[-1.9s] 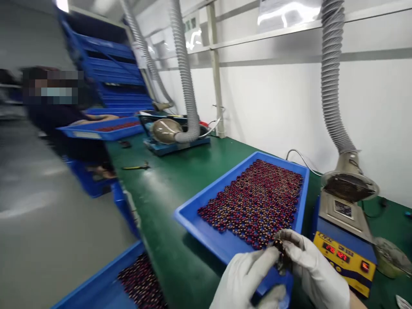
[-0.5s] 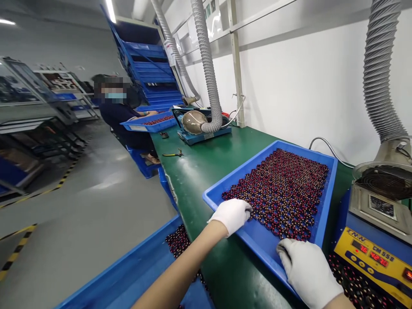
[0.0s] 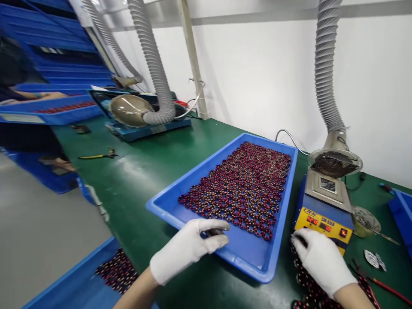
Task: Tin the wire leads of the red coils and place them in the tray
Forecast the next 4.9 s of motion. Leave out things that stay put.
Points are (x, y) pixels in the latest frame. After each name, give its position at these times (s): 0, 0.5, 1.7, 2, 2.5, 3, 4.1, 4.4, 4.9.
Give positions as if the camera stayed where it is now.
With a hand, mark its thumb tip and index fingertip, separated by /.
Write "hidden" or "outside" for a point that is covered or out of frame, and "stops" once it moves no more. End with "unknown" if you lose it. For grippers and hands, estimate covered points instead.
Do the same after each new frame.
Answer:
red wire-wound ring coil: hidden (297, 239) (326, 234) (325, 225) (327, 222) (322, 224) (309, 233) (350, 219) (357, 206)
left hand: (226, 239)/(229, 231) (234, 237)/(233, 228) (309, 231)/(335, 227) (313, 227)/(332, 223) (307, 222)/(329, 217) (311, 211)/(326, 219) (318, 215)/(322, 218) (338, 236)/(339, 201) (359, 201)/(362, 202)
right hand: (295, 233)/(293, 234) (290, 243)/(289, 243) (333, 232)/(331, 225) (339, 224)/(331, 216) (335, 224)/(328, 208) (330, 228)/(319, 213) (314, 226)/(306, 216) (373, 227)/(353, 212) (348, 214)/(339, 206)

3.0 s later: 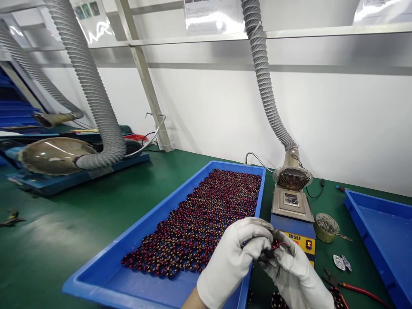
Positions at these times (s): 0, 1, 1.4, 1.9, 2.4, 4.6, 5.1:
red wire-wound ring coil: (271, 249) (264, 262) (295, 235) (305, 219) (292, 224) (299, 236) (302, 239)
left hand: (260, 238)/(273, 243) (270, 240)/(273, 242) (288, 256)/(287, 220) (301, 215)/(304, 216) (286, 222)/(289, 219) (288, 219)/(286, 212) (297, 224)/(293, 211)
right hand: (277, 251)/(273, 236) (269, 252)/(266, 242) (307, 239)/(297, 227) (300, 228)/(295, 221) (299, 221)/(291, 216) (299, 250)/(304, 250) (302, 253)/(305, 250)

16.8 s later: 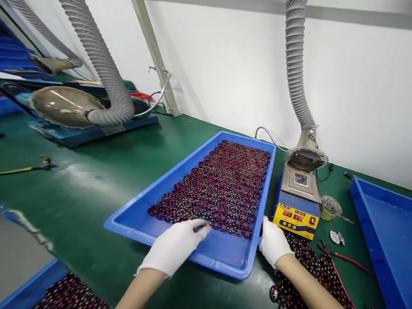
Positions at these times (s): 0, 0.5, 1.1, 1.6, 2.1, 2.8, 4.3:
red wire-wound ring coil: hidden (283, 226) (316, 226) (306, 213) (298, 213) (296, 213) (301, 215)
left hand: (209, 225)/(209, 227) (247, 233)/(245, 208) (306, 226)/(326, 219) (295, 214)/(308, 206) (288, 201)/(290, 195) (292, 212)/(300, 208) (293, 201)/(293, 199)
right hand: (261, 233)/(257, 222) (283, 228)/(281, 219) (316, 230)/(317, 226) (299, 217)/(301, 202) (304, 216)/(294, 206) (293, 218)/(286, 206) unknown

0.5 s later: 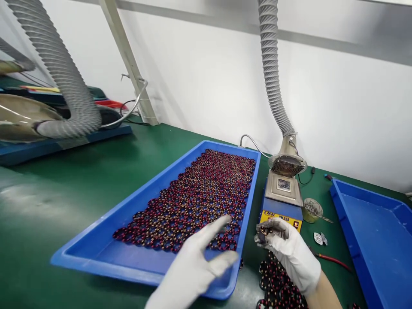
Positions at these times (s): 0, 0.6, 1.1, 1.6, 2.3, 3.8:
red wire-wound ring coil: (263, 236) (291, 232) (284, 220) (278, 220) stops
left hand: (228, 248)/(226, 221) (283, 233)/(299, 225) (273, 222)/(284, 213) (265, 211)/(268, 204) (270, 220)/(277, 216) (268, 210)/(270, 208)
right hand: (263, 238)/(262, 229) (291, 237)/(293, 232) (278, 225)/(281, 209) (282, 224)/(274, 214) (273, 226)/(268, 215) unknown

